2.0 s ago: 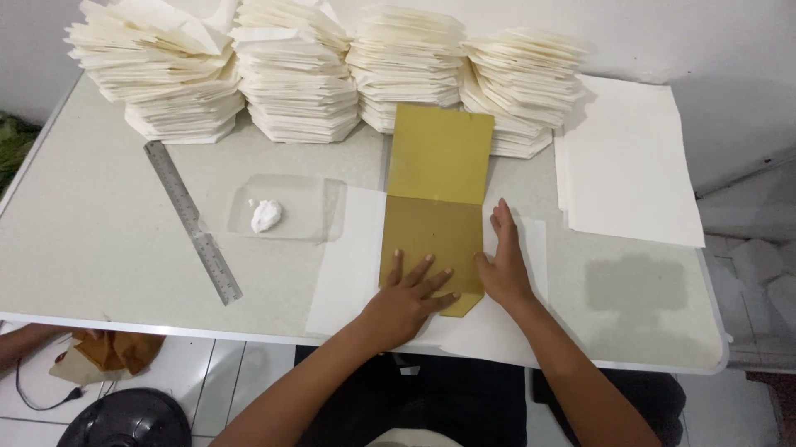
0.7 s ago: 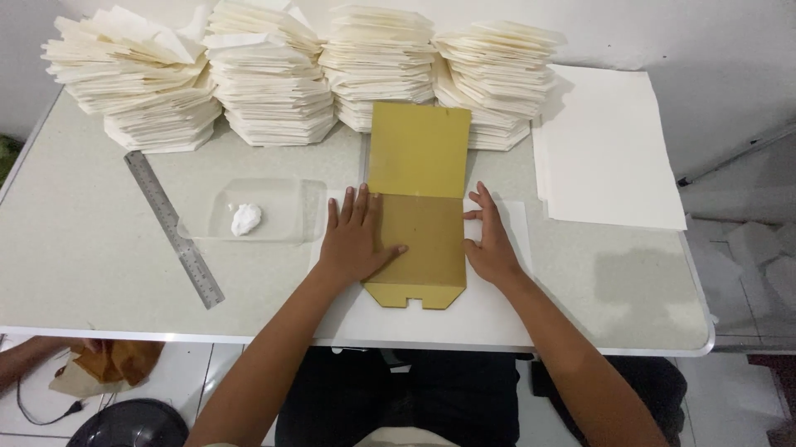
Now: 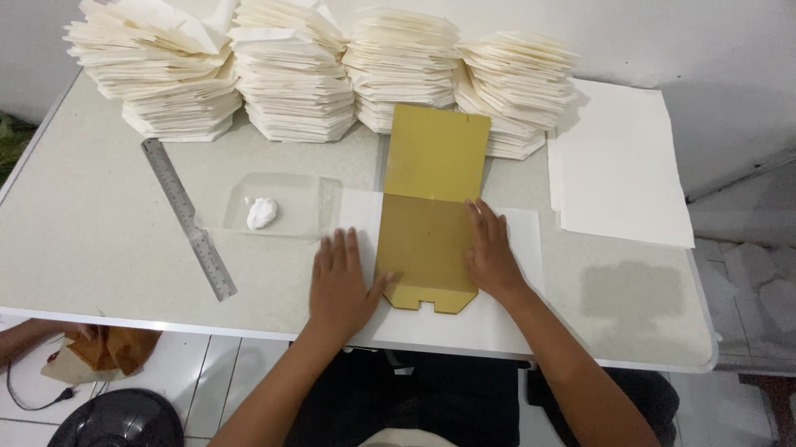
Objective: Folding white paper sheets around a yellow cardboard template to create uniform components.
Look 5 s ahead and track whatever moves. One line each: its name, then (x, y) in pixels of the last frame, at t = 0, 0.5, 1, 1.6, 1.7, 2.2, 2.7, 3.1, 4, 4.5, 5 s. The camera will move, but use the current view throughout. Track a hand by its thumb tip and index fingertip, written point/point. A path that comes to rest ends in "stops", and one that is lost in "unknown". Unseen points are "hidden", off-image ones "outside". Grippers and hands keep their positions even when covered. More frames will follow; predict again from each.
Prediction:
white paper sheet: (429, 273) (433, 275) (446, 272) (454, 274) (454, 274) (451, 274) (450, 274) (454, 272) stops
left hand: (389, 273)/(349, 232) (381, 298)/(336, 253) (398, 293)/(352, 240) (421, 282)/(439, 244) (423, 281)/(440, 244) (375, 274)/(386, 234) (368, 274)/(379, 240) (382, 269)/(398, 236) (453, 309)/(452, 253) (445, 297)/(452, 254) (435, 292)/(451, 263)
right hand: (474, 252)/(467, 203) (476, 250)/(468, 203) (475, 249)/(470, 202) (486, 255)/(495, 199) (488, 257)/(492, 200) (444, 318)/(464, 235) (441, 312)/(457, 238) (440, 308)/(456, 237) (448, 310)/(472, 232) (466, 293)/(485, 228) (494, 278)/(511, 223)

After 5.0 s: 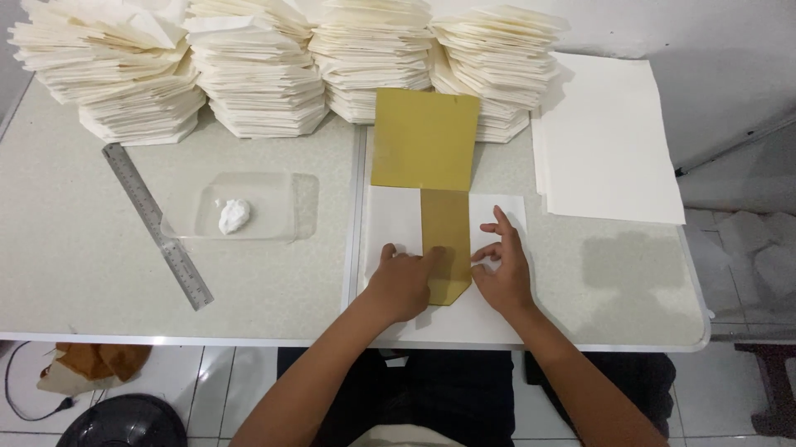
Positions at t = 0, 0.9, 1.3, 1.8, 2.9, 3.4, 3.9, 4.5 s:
left hand: (420, 286)/(436, 255) (422, 289)/(438, 266) (420, 289)/(441, 268) (422, 286)/(444, 262) (419, 291)/(438, 270) (423, 288)/(397, 215) (432, 290)/(403, 216) (431, 285)/(404, 218)
right hand: (480, 268)/(495, 211) (477, 273)/(489, 220) (475, 272)/(486, 222) (475, 272)/(483, 221) (475, 273)/(476, 223) (475, 275)/(475, 225) (475, 275)/(474, 223) (388, 221)/(385, 176)

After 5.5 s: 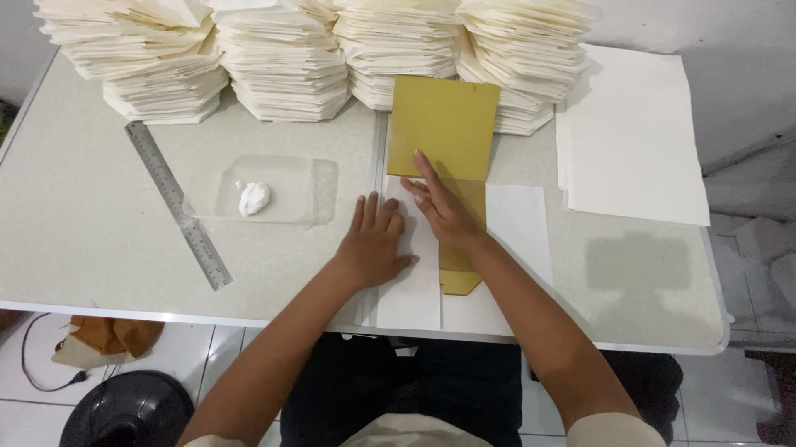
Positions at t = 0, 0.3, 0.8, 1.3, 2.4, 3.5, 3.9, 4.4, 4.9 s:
left hand: (417, 261)/(400, 225) (441, 259)/(424, 210) (440, 260)/(425, 209) (438, 261)/(424, 208) (420, 255)/(426, 211) (432, 258)/(416, 194) (435, 258)/(416, 194) (419, 240)/(416, 195) (415, 238)/(416, 196)
right hand: (419, 197)/(418, 154) (437, 186)/(446, 147) (502, 238)/(570, 184) (508, 249)/(572, 195) (228, 247)/(236, 185) (418, 244)/(433, 202) (414, 228)/(432, 189) (417, 263)/(431, 225) (413, 261)/(432, 222)

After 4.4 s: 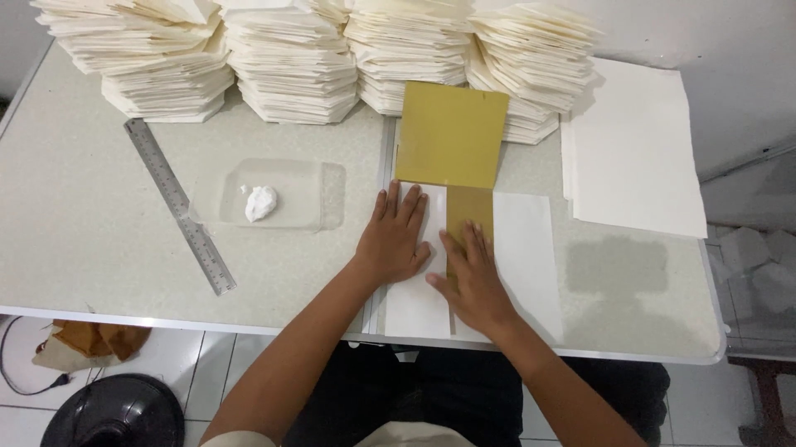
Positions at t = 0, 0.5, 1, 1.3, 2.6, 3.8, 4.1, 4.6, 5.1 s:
left hand: (427, 246)/(423, 200) (422, 244)/(424, 201) (429, 245)/(425, 201) (426, 244)/(425, 201) (424, 247)/(426, 201) (429, 227)/(424, 186) stops
right hand: (426, 270)/(439, 230) (421, 267)/(440, 228) (424, 237)/(448, 201) (419, 221)/(445, 187) (428, 217)/(447, 180) (423, 324)/(441, 263) (413, 362)/(442, 293) (416, 361)/(444, 295) (412, 346)/(444, 282)

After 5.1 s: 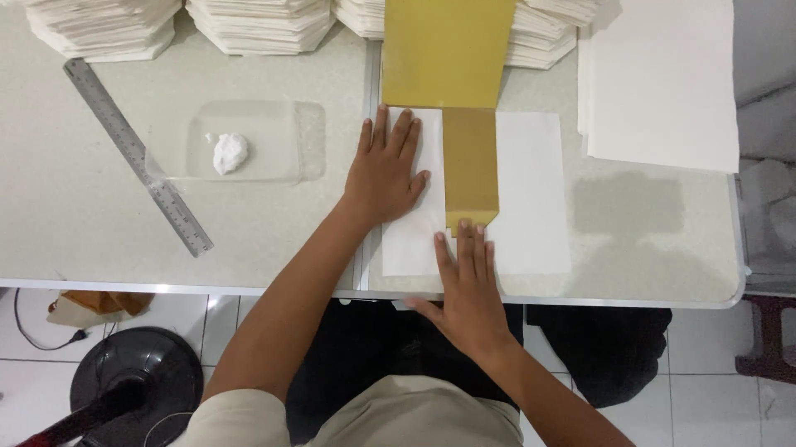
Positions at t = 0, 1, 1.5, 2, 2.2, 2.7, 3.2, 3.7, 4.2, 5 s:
right hand: (405, 302)/(439, 234) (411, 290)/(442, 232) (416, 315)/(443, 256) (416, 325)/(440, 265) (405, 301)/(439, 239) (412, 291)/(443, 245) (412, 281)/(441, 238) (420, 281)/(442, 253) (441, 264)/(454, 257) (419, 271)/(440, 240)

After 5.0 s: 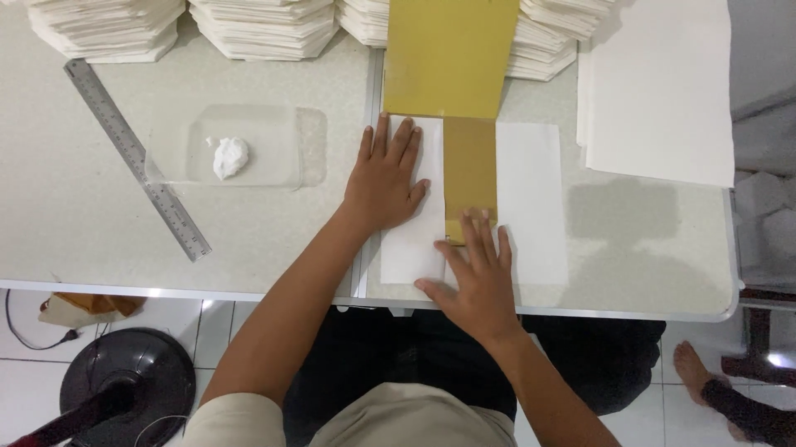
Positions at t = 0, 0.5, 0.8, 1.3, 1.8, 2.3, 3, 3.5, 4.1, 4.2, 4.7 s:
white paper sheet: (474, 200) (474, 200) (474, 200) (471, 199) (470, 198) (445, 198) (438, 201) stops
left hand: (424, 183)/(417, 135) (424, 183)/(418, 135) (424, 183)/(418, 135) (423, 182)/(417, 134) (422, 183)/(416, 135) (423, 182)/(416, 134) (424, 181)/(417, 135) (440, 193)/(417, 134) (441, 199)/(412, 127) (441, 198)/(417, 131) (441, 190)/(421, 135)
right hand: (417, 280)/(438, 249) (426, 332)/(438, 271) (415, 328)/(434, 250) (498, 225)/(558, 180) (510, 222)/(593, 167) (489, 196)/(512, 118) (432, 206)/(434, 147) (447, 203)/(478, 134) (428, 113)/(514, 56) (431, 121)/(513, 57) (422, 237)/(493, 155)

